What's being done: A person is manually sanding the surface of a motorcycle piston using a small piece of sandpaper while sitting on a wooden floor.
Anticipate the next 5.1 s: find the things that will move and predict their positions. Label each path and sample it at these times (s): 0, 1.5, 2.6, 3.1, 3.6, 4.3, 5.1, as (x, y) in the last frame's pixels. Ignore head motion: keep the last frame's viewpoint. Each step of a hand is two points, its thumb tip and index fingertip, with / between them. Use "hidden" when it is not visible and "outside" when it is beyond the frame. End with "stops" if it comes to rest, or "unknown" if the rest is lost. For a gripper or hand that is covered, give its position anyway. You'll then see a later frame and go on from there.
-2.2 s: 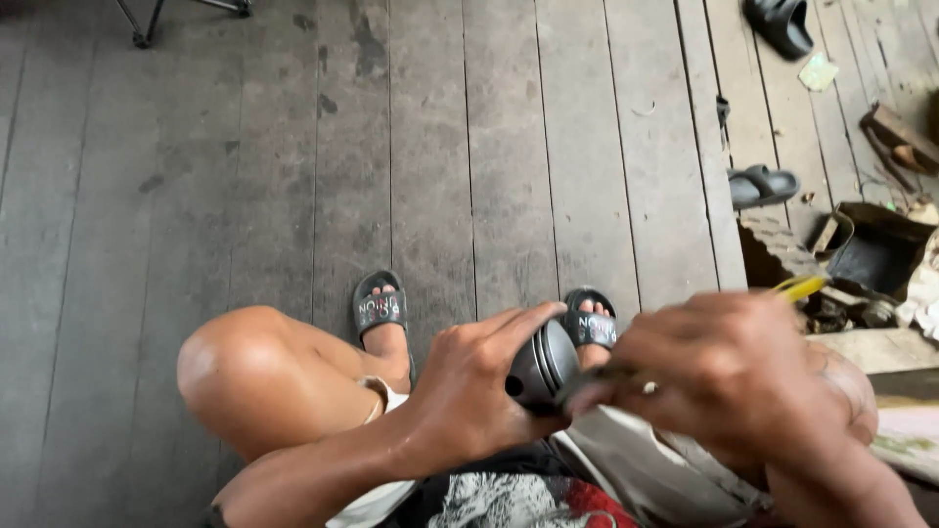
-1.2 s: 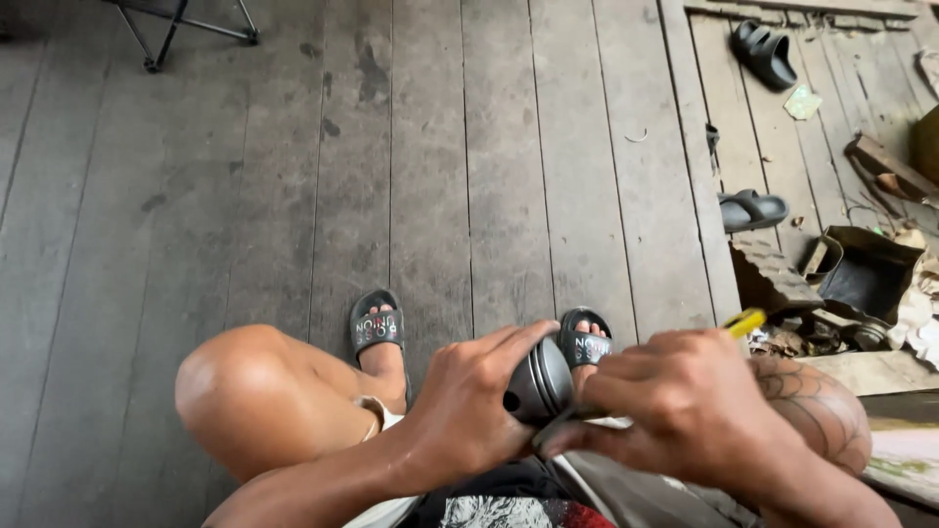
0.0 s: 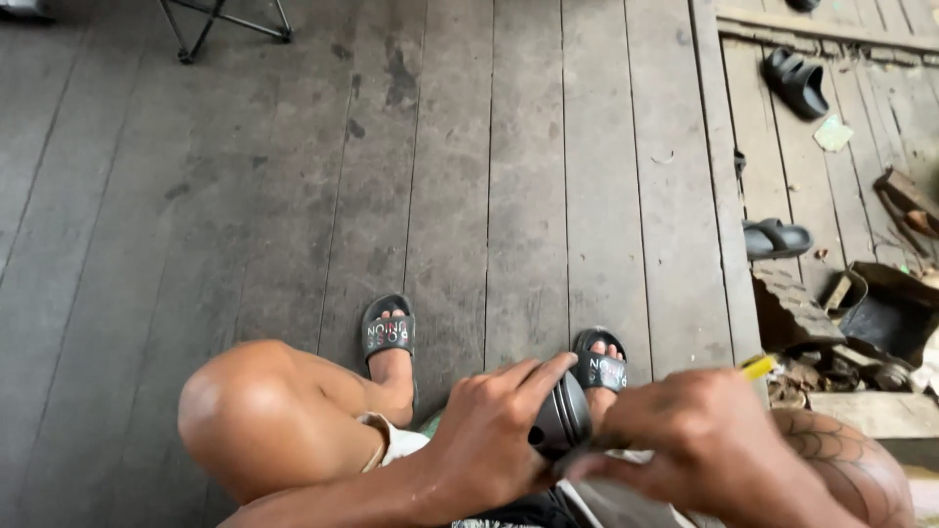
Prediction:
grey metal motorcycle piston: (560, 415) (580, 386) (577, 393) (574, 383) (573, 395) (581, 387) (571, 383)
yellow tool wrapped with sandpaper: (585, 450) (601, 412) (669, 334) (674, 309) (609, 324) (591, 321) (665, 308)
left hand: (575, 449)/(571, 352) (568, 389)/(578, 330) (574, 412)/(577, 333) (577, 403)/(575, 321) (589, 435)/(583, 337) (591, 411)/(589, 336) (567, 410)/(573, 319)
right hand: (591, 436)/(633, 445) (590, 428)/(639, 409) (643, 343)/(676, 344) (654, 384)/(658, 327) (602, 464)/(597, 339) (580, 418)/(585, 353) (640, 334)/(635, 338)

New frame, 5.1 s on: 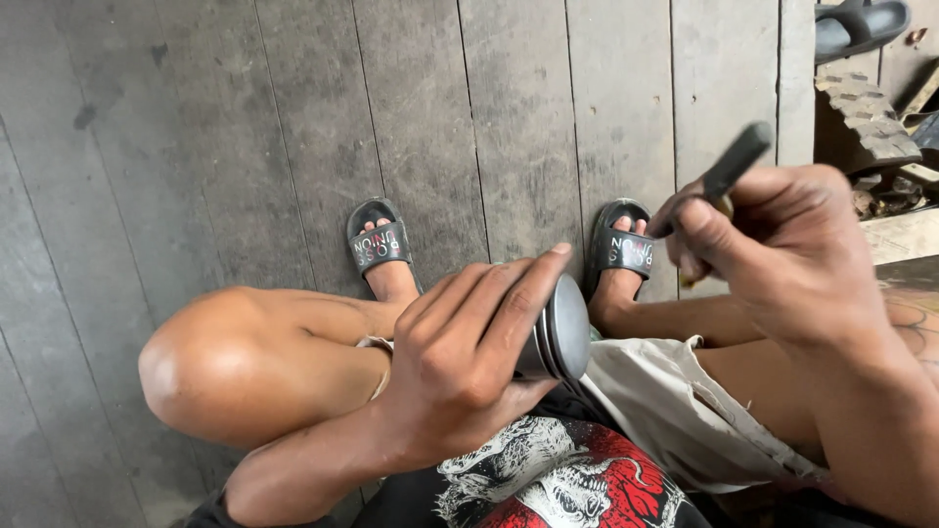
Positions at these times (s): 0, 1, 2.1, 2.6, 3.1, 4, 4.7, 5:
grey metal motorcycle piston: (558, 331) (547, 358) (532, 312) (540, 324) (537, 332) (553, 344) (562, 343) (566, 347)
yellow tool wrapped with sandpaper: (714, 183) (600, 285) (581, 340) (589, 351) (601, 347) (597, 359) (602, 352) (591, 375)
left hand: (556, 352)/(558, 248) (566, 440)/(608, 295) (553, 360)/(541, 228) (547, 356)/(552, 240) (557, 360)/(549, 248) (566, 360)/(567, 260) (566, 355)/(568, 259) (555, 348)/(571, 258)
right hand: (670, 225)/(662, 231) (584, 426)/(545, 316) (574, 355)/(630, 324) (581, 364)/(618, 321) (595, 367)/(636, 328) (594, 375)/(649, 344) (587, 382)/(631, 335) (581, 387)/(630, 331)

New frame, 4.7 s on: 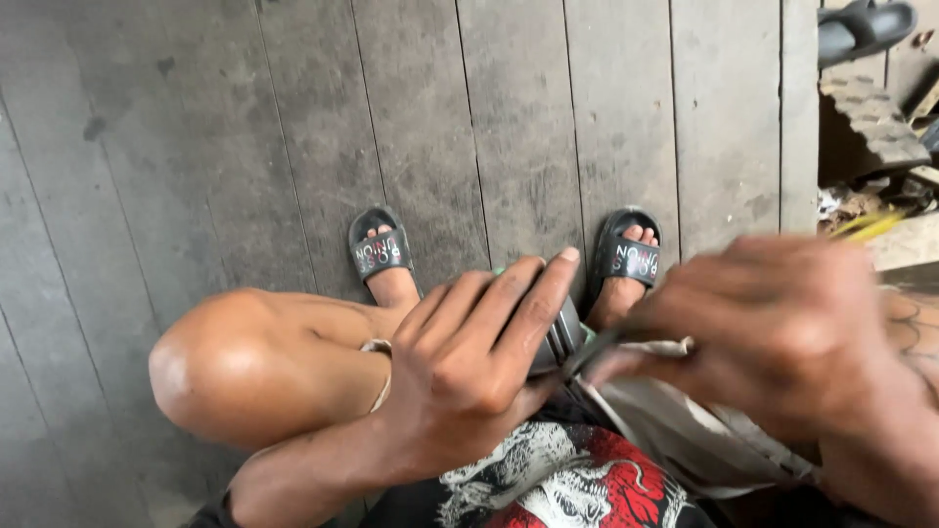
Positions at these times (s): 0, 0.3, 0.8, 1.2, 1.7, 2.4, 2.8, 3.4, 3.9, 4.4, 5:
grey metal motorcycle piston: (559, 336) (563, 340) (563, 342) (559, 340) (558, 331) (549, 327) (550, 332) (553, 336) (559, 342) (570, 334) (574, 348)
yellow tool wrapped with sandpaper: (599, 346) (589, 369) (594, 357) (591, 363) (609, 336) (599, 345) (609, 344) (610, 356) (584, 386) (598, 350) (594, 370)
left hand: (564, 350)/(564, 252) (553, 342)/(566, 251) (568, 340)/(567, 252) (588, 345)/(565, 247) (563, 349)/(563, 244) (552, 352)/(553, 241) (568, 351)/(555, 245) (569, 361)/(562, 246) (559, 362)/(568, 252) (553, 318)/(569, 246) (555, 315)/(580, 261)
right hand: (585, 376)/(628, 329) (578, 381)/(626, 324) (593, 370)/(646, 335) (585, 374)/(628, 331) (592, 357)/(647, 323) (588, 360)/(648, 328) (601, 353)/(656, 334) (592, 383)/(645, 337) (580, 389)/(623, 328) (599, 357)/(654, 333) (588, 378)/(640, 344)

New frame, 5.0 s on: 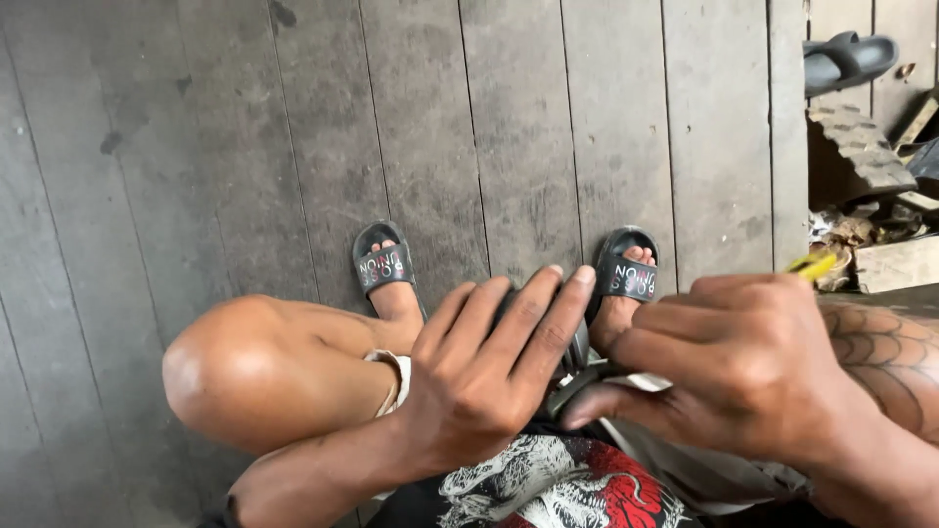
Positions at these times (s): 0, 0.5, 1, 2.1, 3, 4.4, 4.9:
grey metal motorcycle piston: (572, 352) (572, 354) (573, 344) (575, 349) (596, 383) (586, 363) (541, 363)
yellow tool wrapped with sandpaper: (591, 375) (589, 379) (605, 356) (633, 361) (658, 387) (630, 392) (595, 367)
left hand: (554, 322)/(578, 270) (554, 320)/(576, 269) (560, 336)/(576, 266) (576, 366)/(592, 268) (641, 420)/(631, 314) (611, 389)/(610, 288) (569, 394)/(560, 291)
right hand: (586, 383)/(634, 352) (586, 383)/(630, 346) (592, 372)/(642, 340) (607, 380)/(662, 351) (614, 417)/(710, 409) (605, 405)/(700, 392) (582, 384)/(629, 365)

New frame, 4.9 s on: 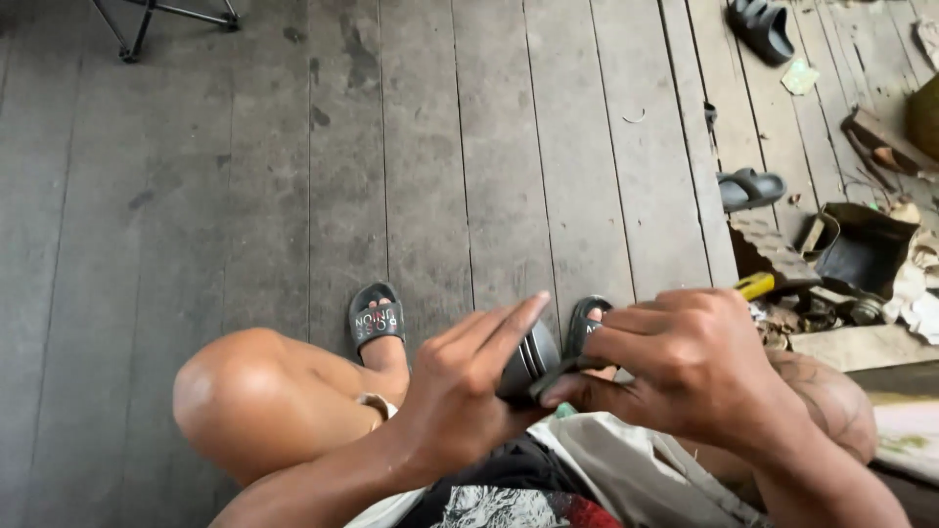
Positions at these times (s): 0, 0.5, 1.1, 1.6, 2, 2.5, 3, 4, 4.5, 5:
yellow tool wrapped with sandpaper: (572, 367) (557, 401) (586, 360) (577, 366) (567, 388) (587, 370) (586, 365) (596, 360) (594, 362) (594, 377)
left hand: (553, 396)/(544, 293) (564, 409)/(539, 304) (542, 407)/(547, 304) (548, 413)/(550, 314) (546, 410)/(547, 310) (549, 407)/(548, 308) (545, 401)/(543, 304) (554, 411)/(554, 307) (555, 412)/(554, 306) (565, 407)/(550, 313)
right hand: (563, 382)/(597, 361) (558, 405)/(578, 394) (556, 399)/(586, 382) (554, 395)/(580, 385) (553, 405)/(594, 387) (563, 405)/(605, 392) (561, 399)/(606, 389) (567, 397)/(605, 390) (573, 397)/(605, 383) (568, 390)/(613, 397)

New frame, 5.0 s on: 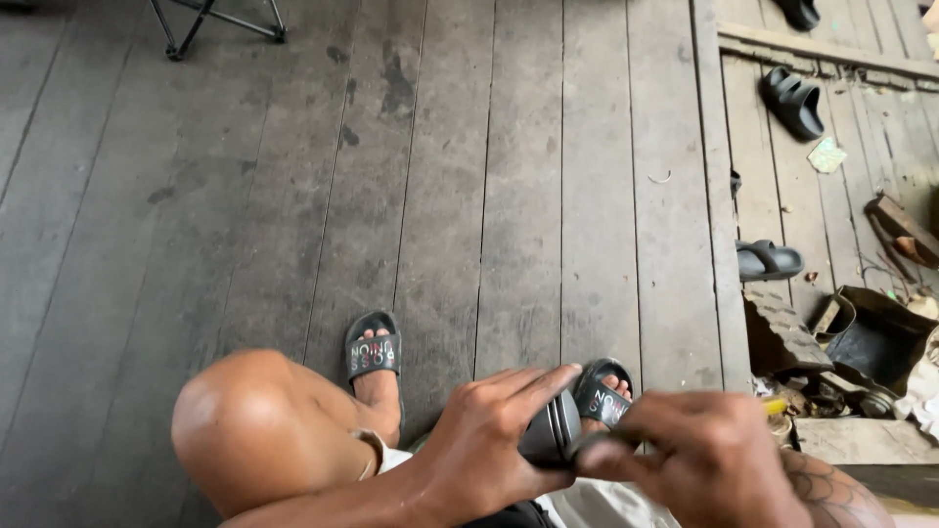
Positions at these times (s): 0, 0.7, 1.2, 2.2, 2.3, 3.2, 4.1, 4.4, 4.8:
yellow tool wrapped with sandpaper: (613, 437) (597, 450) (587, 465) (612, 428) (581, 467) (577, 464) (583, 445) (593, 448) (583, 468)
left hand: (587, 465)/(579, 368) (583, 459)/(582, 376) (589, 469)/(580, 381) (575, 470)/(576, 373) (591, 472)/(581, 374) (585, 467)/(581, 372) (566, 461)/(569, 369) (571, 460)/(577, 375) (583, 449)/(576, 381)
right hand: (586, 448)/(630, 460) (581, 466)/(614, 456) (575, 472)/(609, 465) (580, 463)/(616, 455) (577, 469)/(608, 459) (568, 472)/(610, 466) (573, 456)/(608, 447) (582, 458)/(616, 448) (577, 472)/(609, 466)

